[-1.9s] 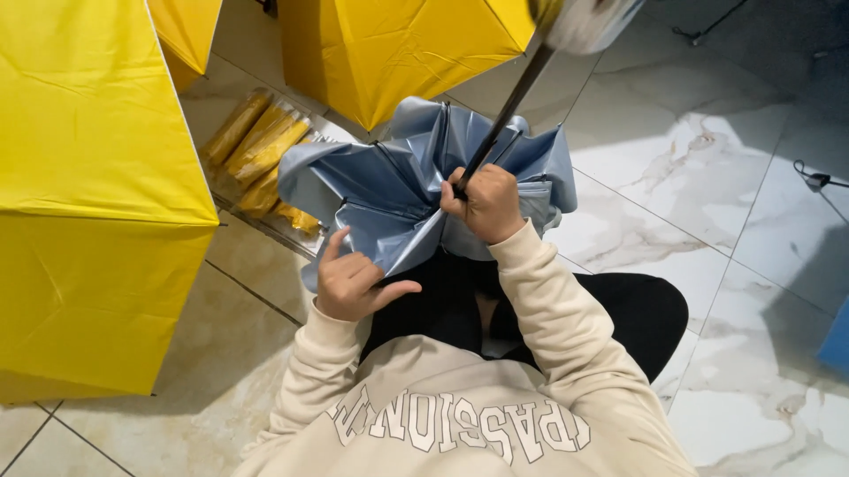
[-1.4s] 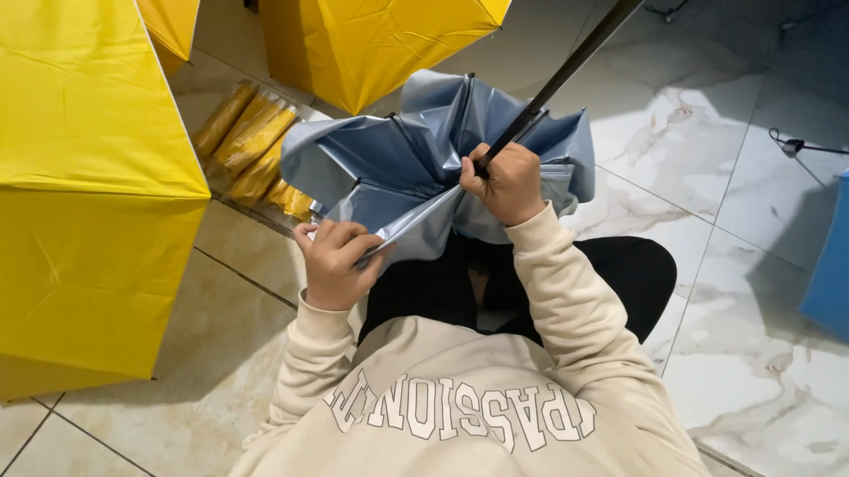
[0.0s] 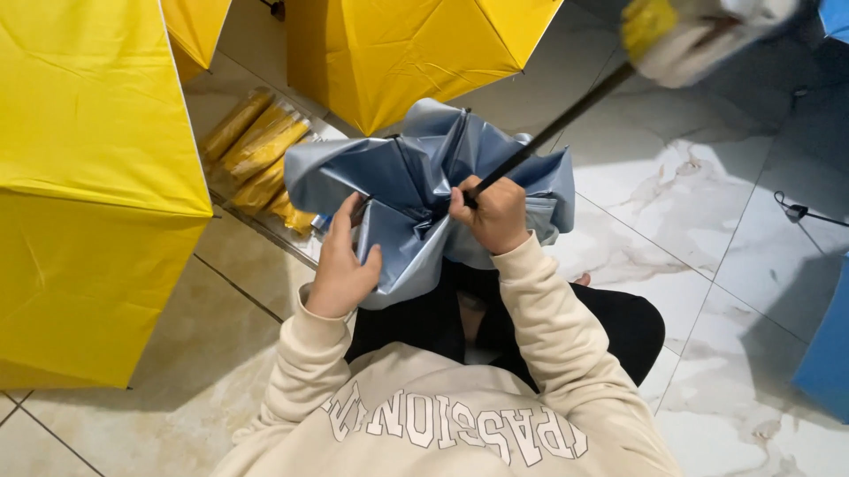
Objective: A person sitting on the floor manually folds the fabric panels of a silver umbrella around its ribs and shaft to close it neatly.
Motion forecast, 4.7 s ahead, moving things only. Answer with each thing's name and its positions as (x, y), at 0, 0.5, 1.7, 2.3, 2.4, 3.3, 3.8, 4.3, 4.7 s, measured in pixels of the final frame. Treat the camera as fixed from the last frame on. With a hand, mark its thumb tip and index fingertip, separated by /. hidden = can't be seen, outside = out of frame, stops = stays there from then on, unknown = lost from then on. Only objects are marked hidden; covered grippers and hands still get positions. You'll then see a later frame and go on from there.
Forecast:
silver-blue folding umbrella: (435, 186) (424, 171) (425, 168) (433, 166) (432, 168) (430, 173) (442, 168) (452, 162) (454, 166)
left hand: (374, 248)/(355, 192) (408, 250)/(411, 191) (381, 286)/(388, 215) (430, 276)/(422, 242) (439, 279)/(431, 247) (457, 314)/(465, 303) (429, 206)/(427, 202) (456, 208)/(458, 180) (461, 200)/(457, 188)
right hand: (449, 189)/(463, 200) (410, 190)/(435, 187) (422, 171)/(438, 176) (426, 167)/(440, 178) (425, 169)/(440, 178) (416, 177)/(433, 187) (421, 182)/(441, 191) (420, 237)/(445, 158) (494, 221)/(518, 189)

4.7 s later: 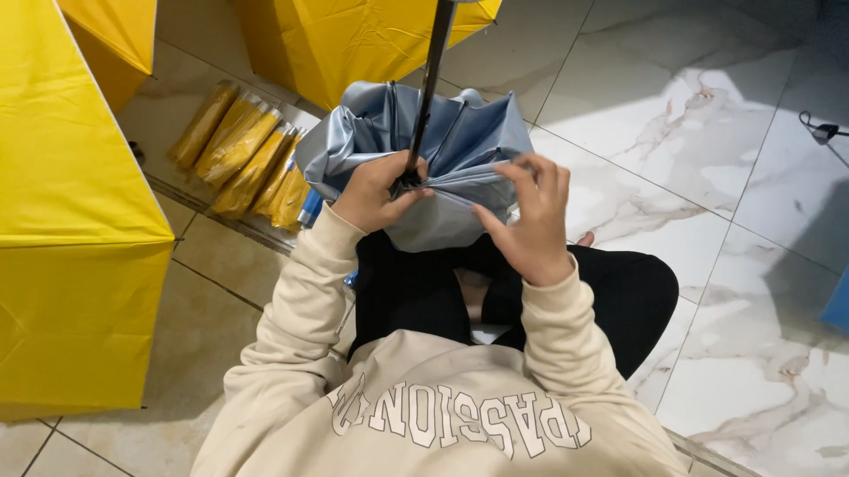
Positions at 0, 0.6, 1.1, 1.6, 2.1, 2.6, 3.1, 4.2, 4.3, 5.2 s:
silver-blue folding umbrella: (418, 152) (422, 155) (419, 151) (411, 143) (407, 140) (412, 135) (417, 147) (425, 145) stops
left hand: (432, 189)/(425, 177) (444, 197)/(427, 190) (441, 185)/(415, 195) (445, 193)/(411, 194) (447, 182)/(422, 198) (425, 167)/(406, 193) (440, 183)/(411, 195) (450, 183)/(419, 193) (450, 181)/(419, 191) (446, 188)/(415, 190)
right hand: (472, 207)/(491, 170) (488, 189)/(486, 188) (473, 155)/(481, 159) (481, 125)/(484, 155) (478, 121)/(477, 146) (496, 136)/(482, 132) (461, 163)/(464, 157) (501, 153)/(505, 150) (502, 146)/(505, 144) (492, 184)/(496, 183)

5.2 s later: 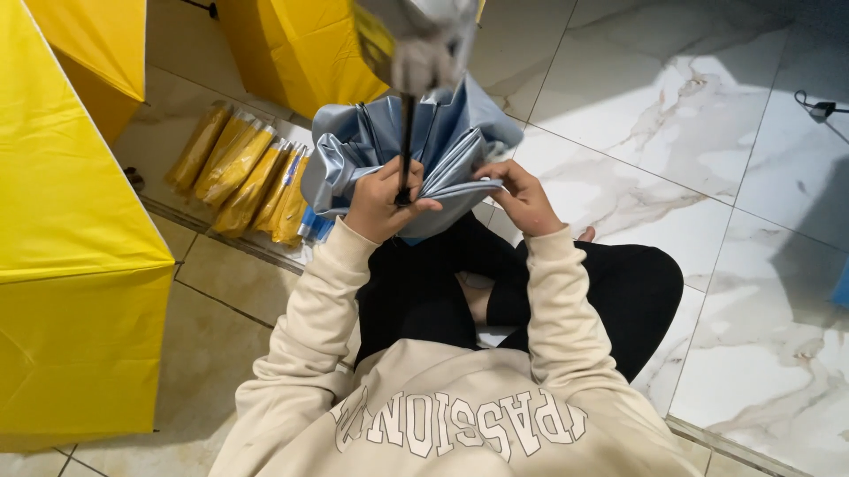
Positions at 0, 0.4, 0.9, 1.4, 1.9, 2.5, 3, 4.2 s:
silver-blue folding umbrella: (414, 148) (408, 147) (394, 151) (399, 137) (389, 136) (393, 139) (398, 145) (507, 171)
left hand: (439, 194)/(408, 199) (451, 196)/(417, 206) (435, 195)/(416, 200) (438, 183)/(426, 179) (428, 180)/(414, 183) (423, 191)/(421, 186) (375, 243)/(409, 161) (493, 219)/(494, 212)
right hand: (485, 187)/(490, 186) (467, 135)/(461, 138) (424, 107)/(424, 114) (417, 198)/(436, 181) (386, 221)/(412, 185) (401, 200)/(416, 185) (391, 199)/(415, 169) (530, 182)/(531, 207)

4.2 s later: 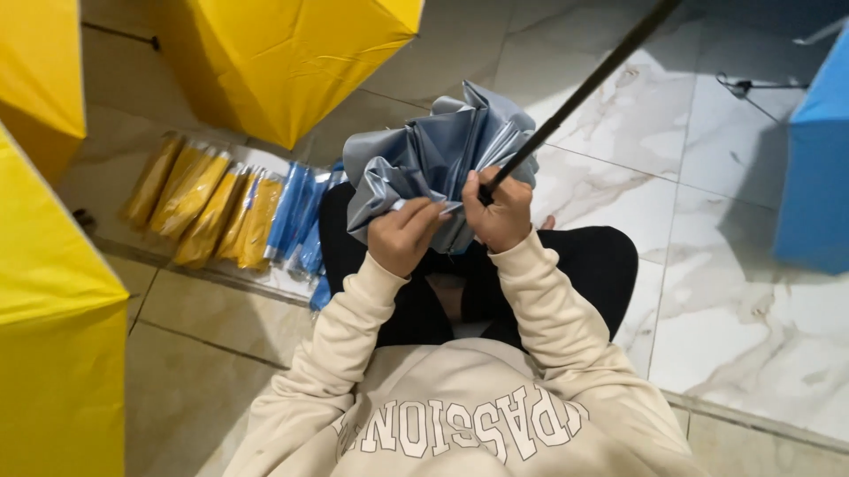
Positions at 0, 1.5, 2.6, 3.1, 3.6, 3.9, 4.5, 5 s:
silver-blue folding umbrella: (451, 166) (657, 240) (674, 233) (673, 238) (684, 246) stops
left hand: (444, 213)/(444, 206) (532, 220)/(540, 220) (613, 265)/(578, 255) (598, 210)/(589, 206) (601, 289)/(645, 232) (622, 306)/(670, 260) (622, 306)/(666, 274) (634, 306)/(684, 274)
right hand: (474, 173)/(479, 197) (722, 261)/(701, 273) (682, 245)/(673, 266) (681, 255)/(671, 278) (680, 257)/(685, 278) (672, 263)/(692, 278) (666, 268)/(686, 280) (691, 259)/(687, 281)

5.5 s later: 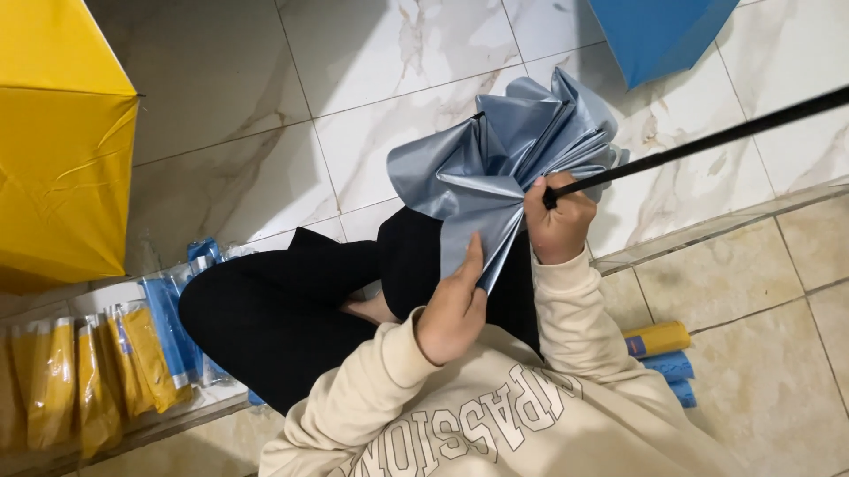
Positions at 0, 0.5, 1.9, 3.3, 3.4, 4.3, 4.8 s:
silver-blue folding umbrella: (511, 175) (509, 176) (518, 180) (524, 169) (523, 168) (505, 158) (501, 154)
left hand: (477, 286)/(476, 232) (512, 303)/(506, 263) (533, 223)/(527, 211) (567, 225)/(567, 209) (570, 225)/(568, 210) (557, 219)/(555, 213) (546, 205)/(546, 198)
right hand: (543, 176)/(538, 193) (544, 176)/(541, 189) (534, 206)/(524, 194) (594, 173)/(590, 172) (604, 172)/(592, 167) (571, 134)/(557, 131) (586, 125)/(562, 136)

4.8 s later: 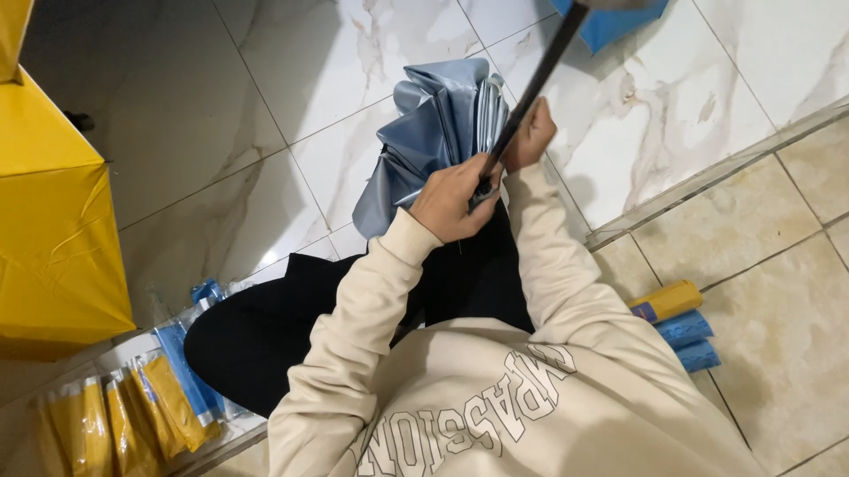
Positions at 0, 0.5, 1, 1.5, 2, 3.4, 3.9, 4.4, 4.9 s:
silver-blue folding umbrella: (451, 148) (441, 145) (458, 150) (461, 149) (451, 148) (450, 175) stops
left hand: (496, 193)/(493, 186) (489, 206)/(491, 170) (496, 210)/(505, 161) (473, 222)/(482, 156) (472, 222)/(473, 158) (350, 267)/(338, 256) (401, 233)/(400, 230) (384, 293)/(366, 295) (401, 242)/(383, 193)
right hand: (535, 102)/(517, 117) (467, 184)/(481, 167) (494, 210)/(508, 183) (491, 188)/(515, 165) (486, 160)/(488, 180) (504, 160)/(498, 184) (498, 163)/(494, 184) (503, 158)/(500, 182) (473, 174)/(489, 195)

